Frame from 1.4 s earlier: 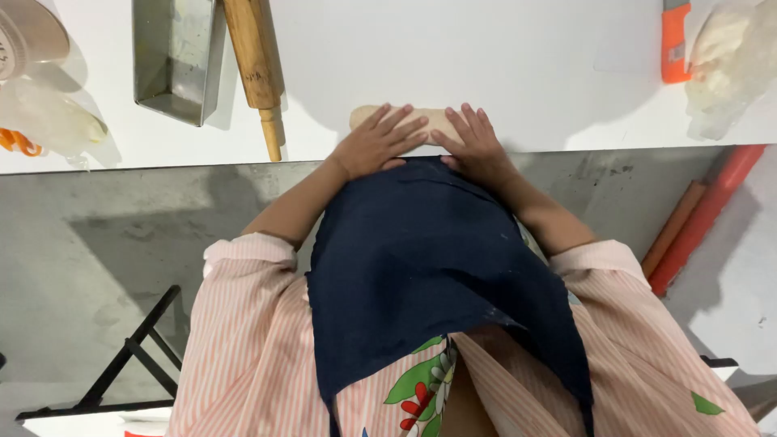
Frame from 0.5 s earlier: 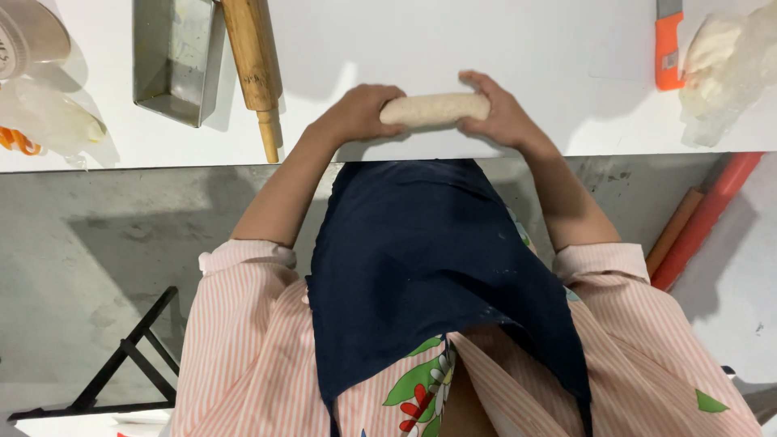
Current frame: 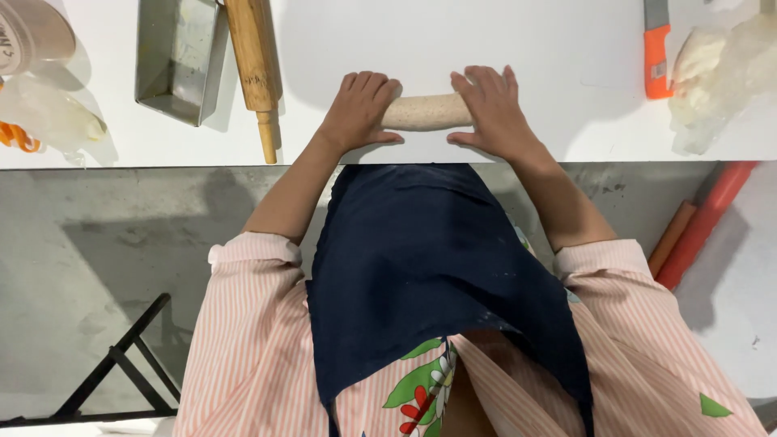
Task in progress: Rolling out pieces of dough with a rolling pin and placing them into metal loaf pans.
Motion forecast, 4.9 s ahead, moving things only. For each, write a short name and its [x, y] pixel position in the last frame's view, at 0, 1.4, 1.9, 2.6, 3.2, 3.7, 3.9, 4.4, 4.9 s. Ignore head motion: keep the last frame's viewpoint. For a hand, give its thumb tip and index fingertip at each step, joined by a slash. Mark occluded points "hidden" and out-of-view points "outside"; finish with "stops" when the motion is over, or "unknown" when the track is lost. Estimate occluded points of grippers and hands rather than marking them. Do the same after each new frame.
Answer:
log-shaped dough: [425, 112] [414, 79] [411, 92] [416, 102] [240, 60] [274, 57] [278, 64] [282, 77] [268, 74]
short metal loaf pan: [180, 56] [180, 56] [180, 56] [180, 56] [180, 56] [180, 56] [180, 56] [223, 101] [195, 107]
left hand: [398, 143]/[395, 86] [364, 65]/[361, 62] [375, 97]/[359, 52] [376, 134]/[369, 116] [255, 112]/[230, 89] [284, 96]/[262, 91] [283, 105]/[254, 88] [274, 117]/[269, 112] [267, 117]/[254, 108]
right hand: [450, 142]/[452, 76] [448, 74]/[460, 69] [458, 79]/[460, 44] [457, 113]/[457, 78] [267, 49]/[239, 21] [296, 28]/[268, 21] [300, 19]/[277, 19] [306, 56]/[270, 38] [292, 30]/[274, 22]

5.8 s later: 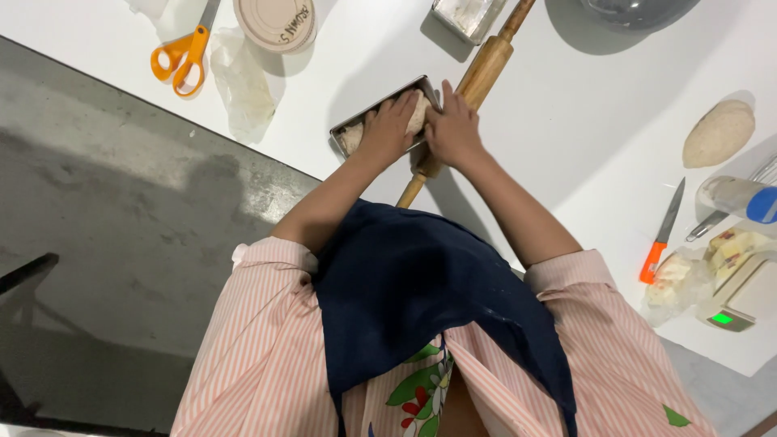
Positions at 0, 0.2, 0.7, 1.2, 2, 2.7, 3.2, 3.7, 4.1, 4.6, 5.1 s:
log-shaped dough: [384, 125] [381, 124] [383, 129] [390, 125] [388, 129] [383, 139] [374, 144] [373, 161] [375, 154] [365, 155] [380, 157]
short metal loaf pan: [385, 124] [388, 123] [390, 127] [391, 130] [391, 135] [372, 146] [368, 152] [369, 169] [416, 161] [420, 162] [423, 163]
left hand: [410, 137]/[414, 92] [408, 139]/[412, 97] [420, 133]/[416, 97] [360, 156]/[350, 128] [337, 135]/[344, 124] [369, 158]/[356, 134] [354, 161]/[356, 131] [333, 151]/[334, 137] [358, 175]/[378, 139] [346, 170]/[355, 138] [350, 162]/[357, 135]
right hand: [431, 128]/[426, 117] [420, 128]/[421, 112] [440, 118]/[433, 113] [422, 128]/[414, 98] [438, 122]/[430, 100] [382, 144]/[378, 136] [389, 154]/[377, 129] [393, 167]/[381, 147] [363, 155]/[365, 146] [358, 170]/[357, 155] [398, 171]/[395, 158]

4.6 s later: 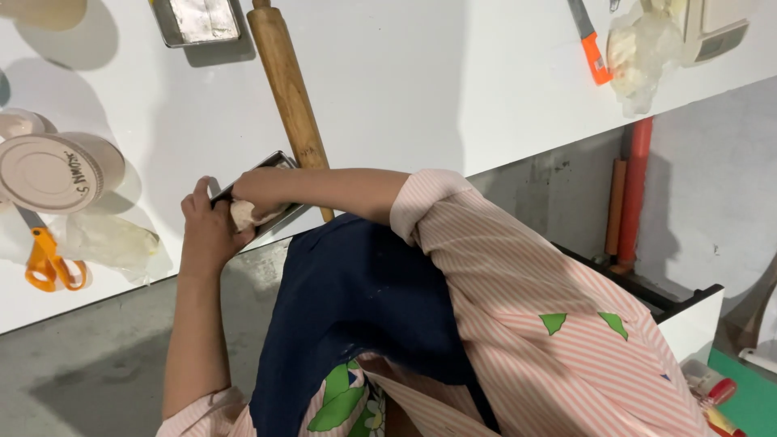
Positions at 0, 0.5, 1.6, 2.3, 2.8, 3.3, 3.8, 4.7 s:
log-shaped dough: [255, 204] [265, 196] [267, 191] [267, 194] [267, 195] [255, 198] [249, 201] [247, 196]
short metal loaf pan: [257, 197] [266, 195] [263, 195] [266, 194] [266, 197] [257, 199] [249, 202] [241, 206]
left hand: [249, 232]/[228, 206] [247, 223]/[229, 200] [253, 224]/[225, 197] [254, 234]/[231, 207] [233, 230]/[225, 220] [279, 202]/[257, 170] [259, 207]/[238, 188] [269, 201]/[214, 173]
right hand: [260, 221]/[251, 209] [282, 196]/[269, 189] [298, 155]/[286, 153] [311, 184]/[277, 158] [298, 163]/[293, 157] [294, 182]/[275, 155] [298, 178]/[281, 164] [284, 147]/[266, 138]

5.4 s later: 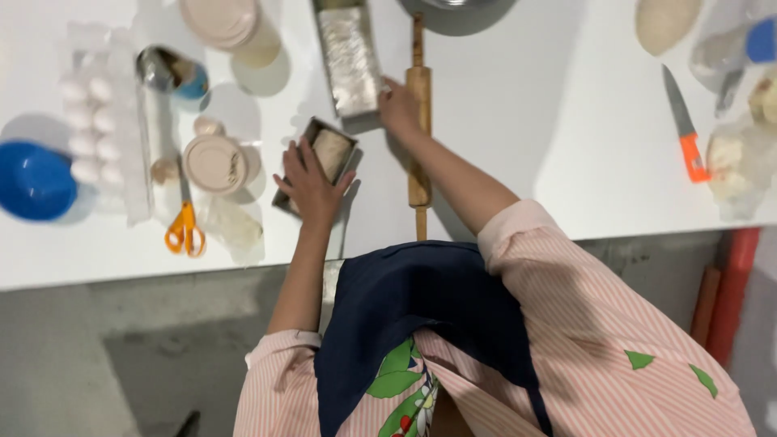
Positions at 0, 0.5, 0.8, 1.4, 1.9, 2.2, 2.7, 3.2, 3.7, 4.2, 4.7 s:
log-shaped dough: [323, 161] [201, 167] stops
short metal loaf pan: [316, 170] [195, 165] stops
long metal loaf pan: [347, 58] [216, 129] stops
wooden rolling pin: [419, 136] [419, 136] [366, 120] [301, 117] [285, 133] [285, 131] [362, 136] [411, 161] [407, 106] [421, 150] [437, 231]
oval piece of dough: [667, 21] [667, 21] outside [446, 73] [407, 155] [424, 142] [415, 148] stops
left hand: [355, 176]/[304, 139] [384, 153]/[374, 126] [394, 176]/[388, 149] [325, 157]/[311, 139] [312, 156]/[273, 139] [310, 165]/[269, 155] [355, 182]/[333, 152] [339, 157]/[331, 164] [317, 100]/[320, 116] [335, 146]/[338, 163] [354, 223]/[355, 229]
right hand: [384, 92]/[384, 77] [543, 46]/[539, 32] outside [466, 55]/[458, 55] [380, 159]/[374, 142] [389, 160]/[391, 117] [500, 68]/[493, 61] [489, 123]/[495, 140] [496, 52]/[497, 75] [499, 110]/[509, 132] [513, 190]/[519, 205]

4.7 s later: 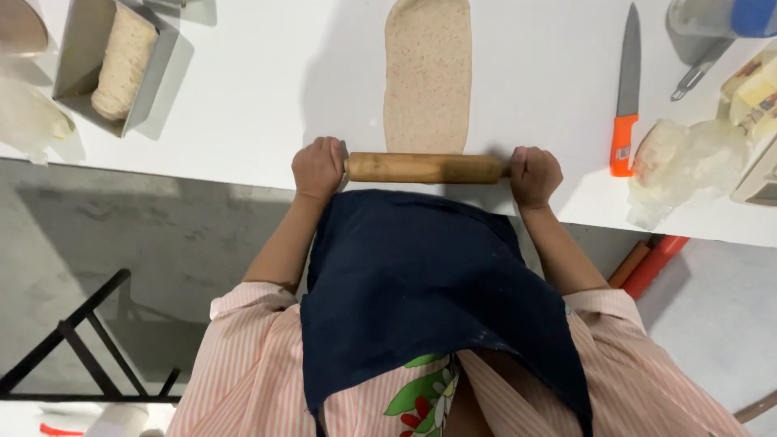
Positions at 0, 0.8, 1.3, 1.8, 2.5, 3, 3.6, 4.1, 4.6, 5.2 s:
wooden rolling pin: [425, 168] [429, 25] outside outside [411, 55] [412, 83] stops
oval piece of dough: [427, 83] [427, 83] [427, 83] [427, 83] [417, 9] [406, 15] [406, 21] [416, 53] stops
left hand: [334, 138]/[334, 145] outside/[313, 12] unknown
right hand: [522, 143]/[522, 161] outside/[554, 4] outside outside outside outside outside outside [391, 17]/[392, 24] [256, 205]/[258, 203]

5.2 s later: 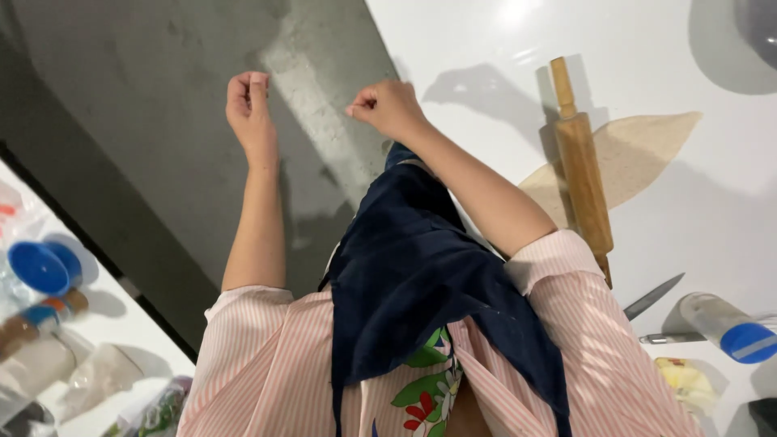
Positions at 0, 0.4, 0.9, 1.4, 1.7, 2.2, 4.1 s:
left hand: [260, 74]/[268, 81] [274, 112]/[283, 113] [276, 113]/[285, 113] [284, 114]/[294, 115] [307, 123]/[310, 120] [332, 115]/[329, 109] [394, 163]/[402, 165]
right hand: [354, 113]/[358, 113] [327, 114]/[333, 118] [333, 124]/[334, 125] [327, 120]/[337, 130] [331, 103]/[340, 127] [350, 84]/[353, 102] [441, 143]/[442, 147]

